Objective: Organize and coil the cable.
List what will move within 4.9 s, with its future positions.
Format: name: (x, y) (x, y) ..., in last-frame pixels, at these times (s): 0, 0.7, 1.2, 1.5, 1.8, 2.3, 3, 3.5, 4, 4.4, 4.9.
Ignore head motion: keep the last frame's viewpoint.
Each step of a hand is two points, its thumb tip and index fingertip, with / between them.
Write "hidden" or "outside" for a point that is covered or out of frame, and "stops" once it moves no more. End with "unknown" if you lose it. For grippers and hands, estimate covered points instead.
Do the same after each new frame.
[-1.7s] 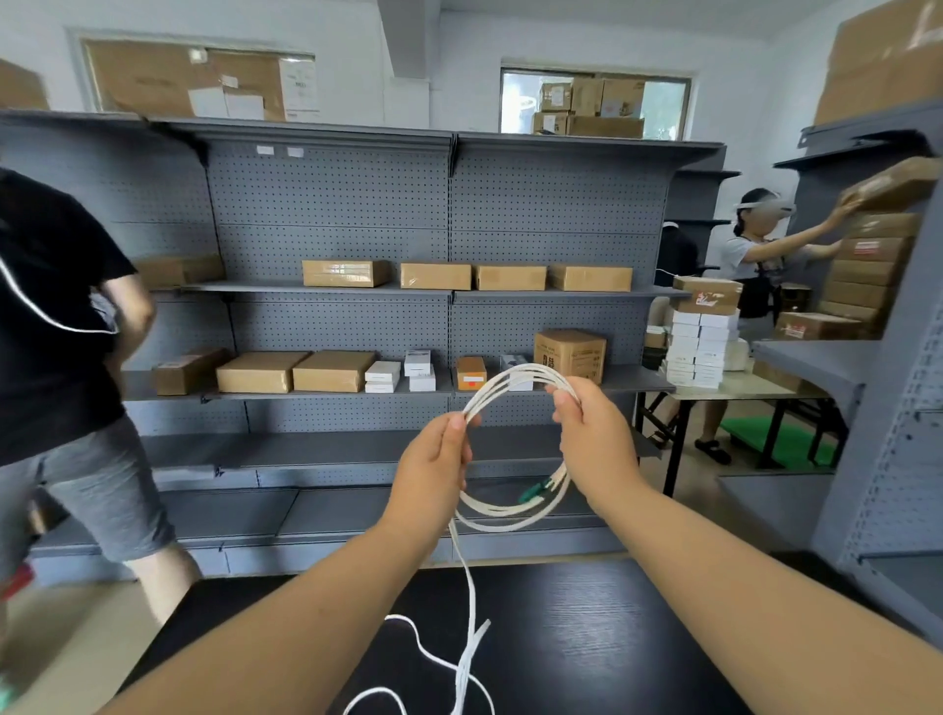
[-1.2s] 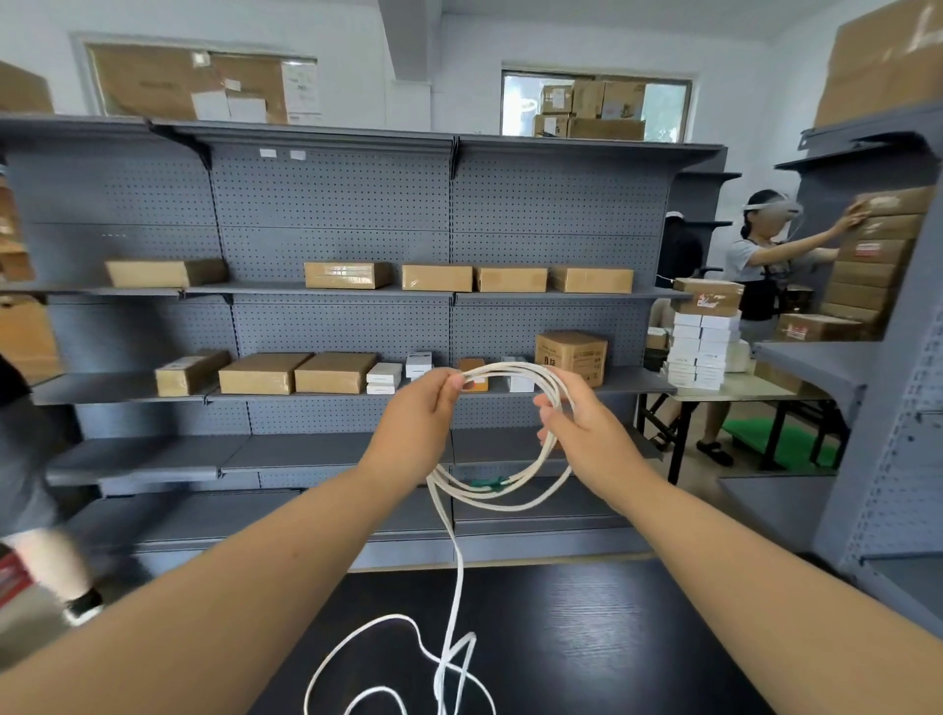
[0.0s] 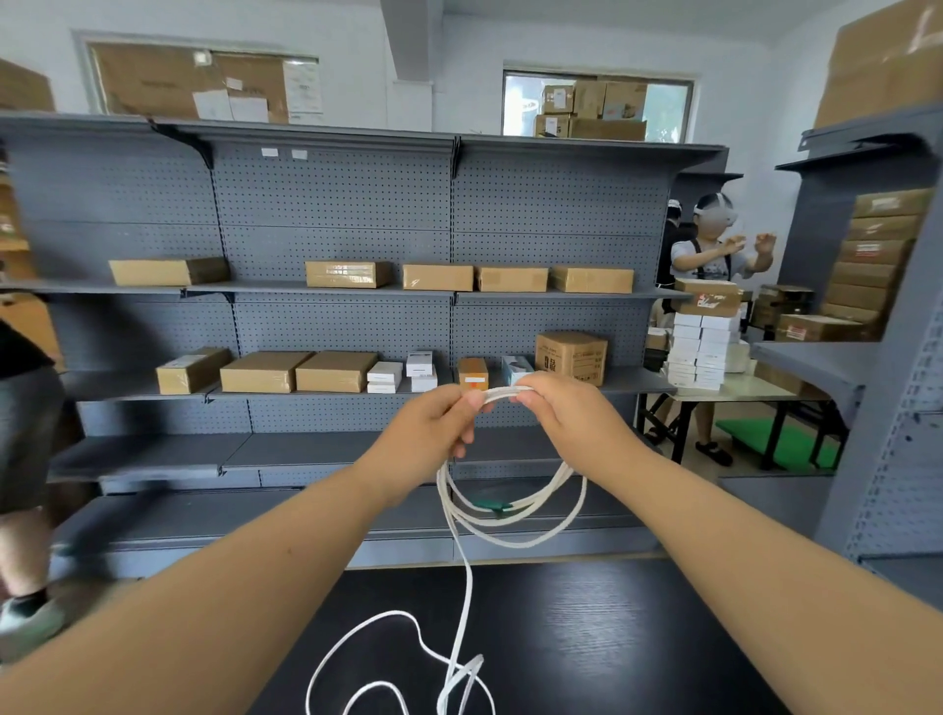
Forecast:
white cable: (510, 467) (537, 440) (522, 433) (519, 438) (512, 439) (484, 442) (478, 466) (495, 465) (513, 432) (516, 424) (489, 409)
left hand: (475, 385)/(493, 412) (450, 419)/(471, 430) (451, 409)/(477, 442) (440, 409)/(472, 438) (433, 410)/(468, 421) (418, 367)/(432, 403) (441, 371)/(443, 405) (447, 393)/(463, 417) (465, 435)/(492, 447) (441, 407)/(483, 436) (426, 353)/(443, 387)
right hand: (519, 386)/(509, 386) (559, 364)/(547, 370) (556, 351)/(539, 355) (554, 354)/(535, 361) (554, 355)/(532, 368) (528, 396)/(515, 394) (512, 394)/(488, 394) (525, 378)/(502, 386) (560, 348)/(535, 346) (593, 355)/(561, 358) (556, 389)/(527, 404)

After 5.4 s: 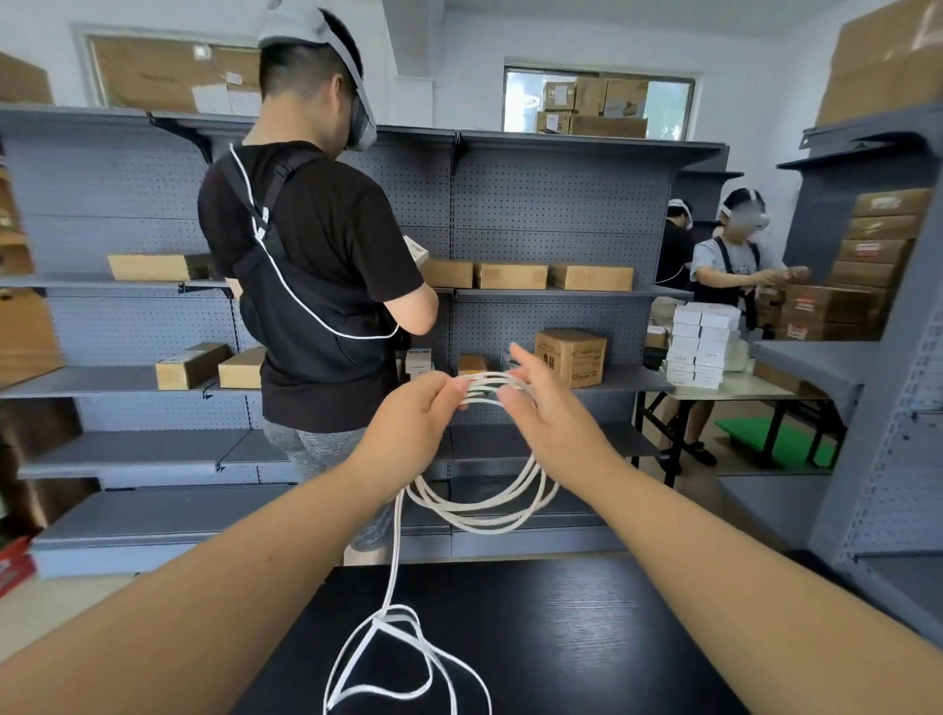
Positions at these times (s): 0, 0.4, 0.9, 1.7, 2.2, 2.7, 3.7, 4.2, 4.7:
white cable: (480, 454) (478, 467) (510, 454) (484, 453) (476, 483) (502, 478) (498, 459) (464, 467) (471, 490)
left hand: (463, 372)/(453, 413) (456, 383)/(449, 419) (463, 424)/(467, 446) (439, 393)/(442, 401) (467, 405)/(460, 411) (458, 452)/(467, 459) (449, 408)/(468, 433) (463, 399)/(452, 421) (479, 420)/(466, 445)
right hand: (502, 384)/(507, 339) (492, 403)/(492, 403) (523, 381)/(523, 391) (528, 393)/(514, 404) (492, 410)/(480, 388) (513, 409)/(498, 403) (554, 395)/(532, 389) (507, 428)/(510, 399) (494, 424)/(482, 422)

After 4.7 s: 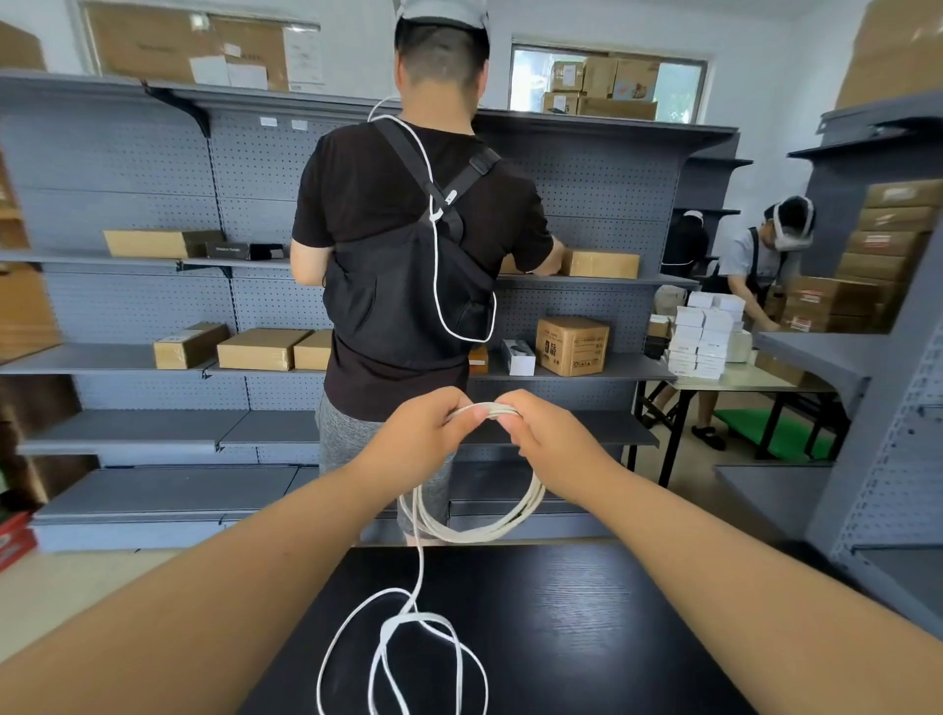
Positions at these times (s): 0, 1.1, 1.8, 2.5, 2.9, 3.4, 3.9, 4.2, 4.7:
white cable: (474, 475) (481, 462) (501, 438) (486, 460) (501, 453) (498, 443) (488, 443) (475, 449) (498, 445)
left hand: (484, 404)/(470, 429) (460, 390)/(457, 409) (443, 397)/(465, 420) (466, 377)/(462, 401) (464, 402)/(476, 422) (456, 399)/(466, 417) (455, 379)/(463, 395) (466, 382)/(468, 403) (483, 383)/(487, 395)
right hand: (499, 408)/(486, 406) (508, 407)/(496, 392) (547, 373)/(533, 388) (506, 394)/(491, 389) (517, 384)/(509, 395) (549, 371)/(532, 387) (537, 382)/(524, 372) (510, 388)/(498, 368) (525, 364)/(513, 365)

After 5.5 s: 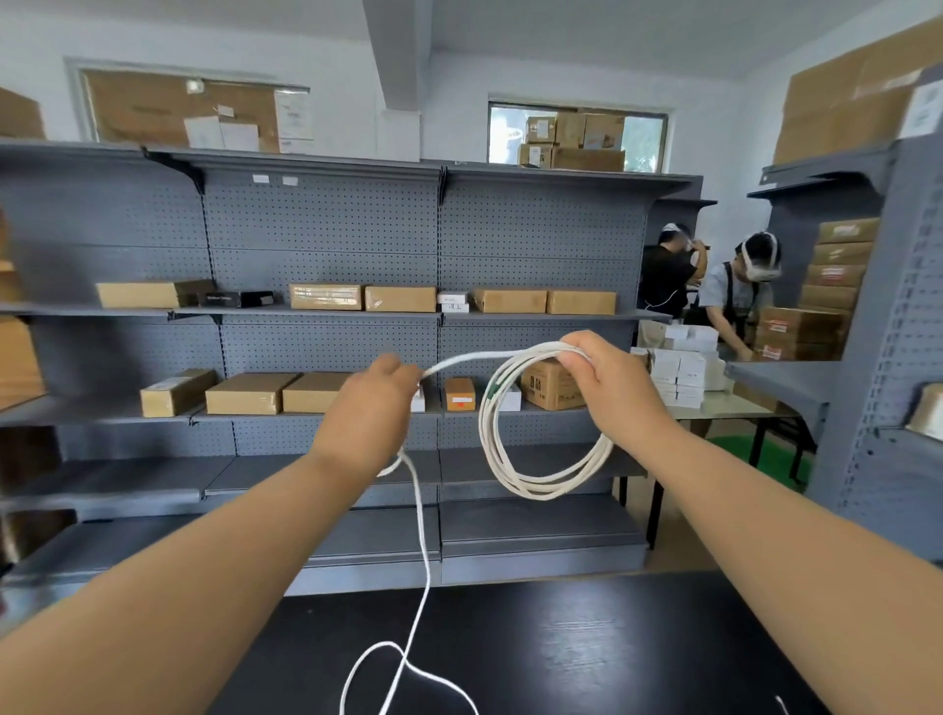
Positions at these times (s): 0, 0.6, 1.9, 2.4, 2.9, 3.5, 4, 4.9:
white cable: (542, 423) (519, 463) (514, 437) (512, 426) (501, 427) (474, 468) (480, 491) (506, 457)
left hand: (391, 388)/(409, 376) (412, 380)/(421, 386) (452, 414)/(463, 444) (474, 414)/(478, 418) (438, 383)/(458, 413) (461, 398)/(453, 420) (468, 417)/(457, 440) (462, 442)/(479, 464)
right hand: (563, 347)/(551, 343) (532, 390)/(521, 388) (554, 364)/(539, 363) (564, 361)/(546, 359) (558, 376)/(536, 380) (494, 413)/(496, 376) (490, 425)/(492, 435) (554, 386)/(546, 401)

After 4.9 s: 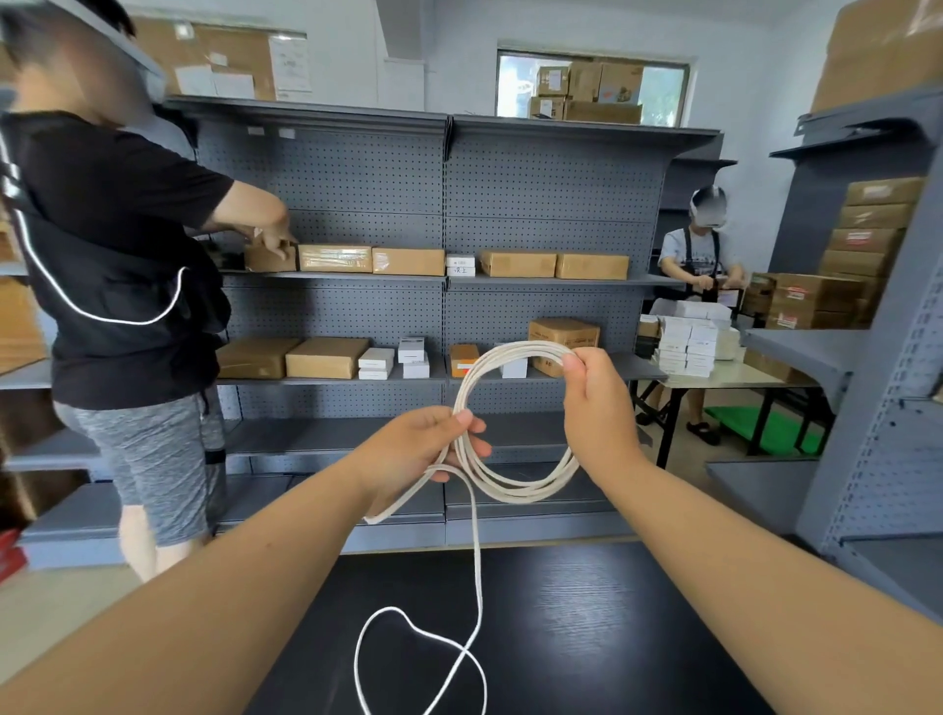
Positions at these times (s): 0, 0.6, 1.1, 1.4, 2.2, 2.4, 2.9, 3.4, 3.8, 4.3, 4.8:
white cable: (516, 425) (507, 416) (510, 454) (536, 443) (570, 445) (578, 428) (557, 422) (546, 440) (530, 446) (521, 435) (521, 416)
left hand: (469, 409)/(487, 432) (463, 373)/(455, 408) (480, 406)/(475, 435) (458, 437)/(458, 449) (473, 437)/(458, 439) (464, 452)/(448, 452) (459, 422)/(443, 400) (465, 411)/(470, 447) (444, 390)/(465, 422) (446, 388)/(474, 403) (457, 387)/(485, 402)
right hand: (570, 349)/(560, 366) (549, 373)/(544, 371) (509, 384)/(505, 388) (524, 372)/(515, 369) (561, 368)/(560, 373) (584, 347)/(583, 353) (559, 341)/(552, 342) (529, 360)/(523, 359) (518, 368)/(509, 368) (528, 352)/(517, 351) (552, 332)/(537, 332)

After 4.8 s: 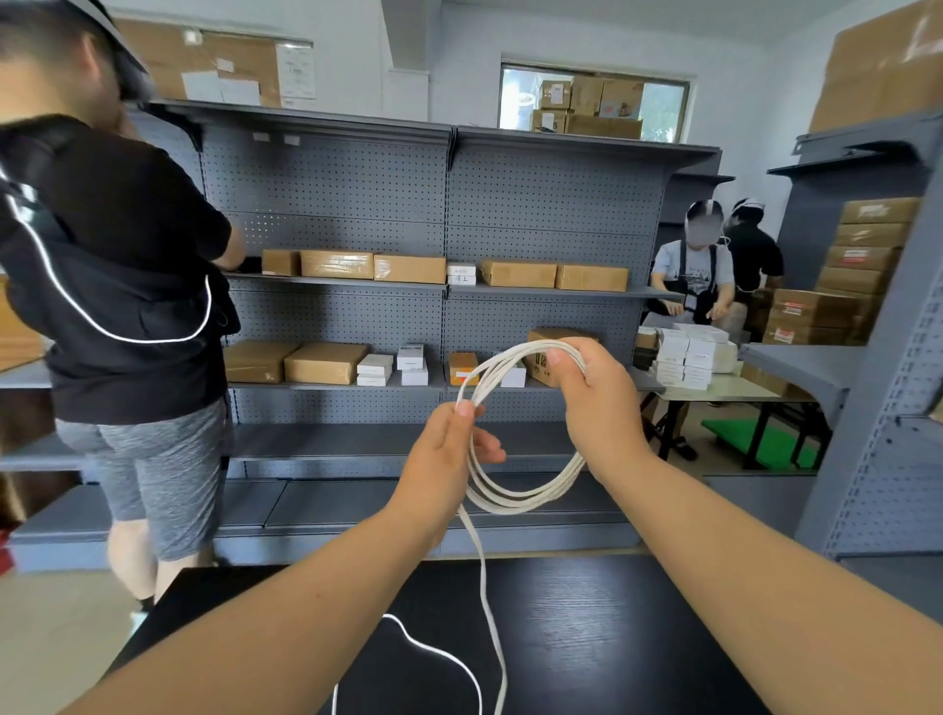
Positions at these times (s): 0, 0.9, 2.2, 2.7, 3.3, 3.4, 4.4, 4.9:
white cable: (523, 427) (488, 421) (506, 419) (482, 438) (488, 457) (491, 457) (475, 471) (489, 484)
left hand: (460, 397)/(487, 412) (433, 347)/(440, 386) (446, 368)/(479, 387) (448, 357)/(454, 384) (466, 378)/(467, 405) (460, 381)/(469, 406) (474, 389)/(470, 414) (475, 399)/(478, 408)
right hand: (555, 344)/(540, 344) (538, 370)/(525, 365) (544, 336)/(532, 356) (527, 377)/(517, 371) (502, 391)/(497, 393) (510, 386)/(500, 387) (493, 405)/(483, 382) (504, 395)/(499, 394)

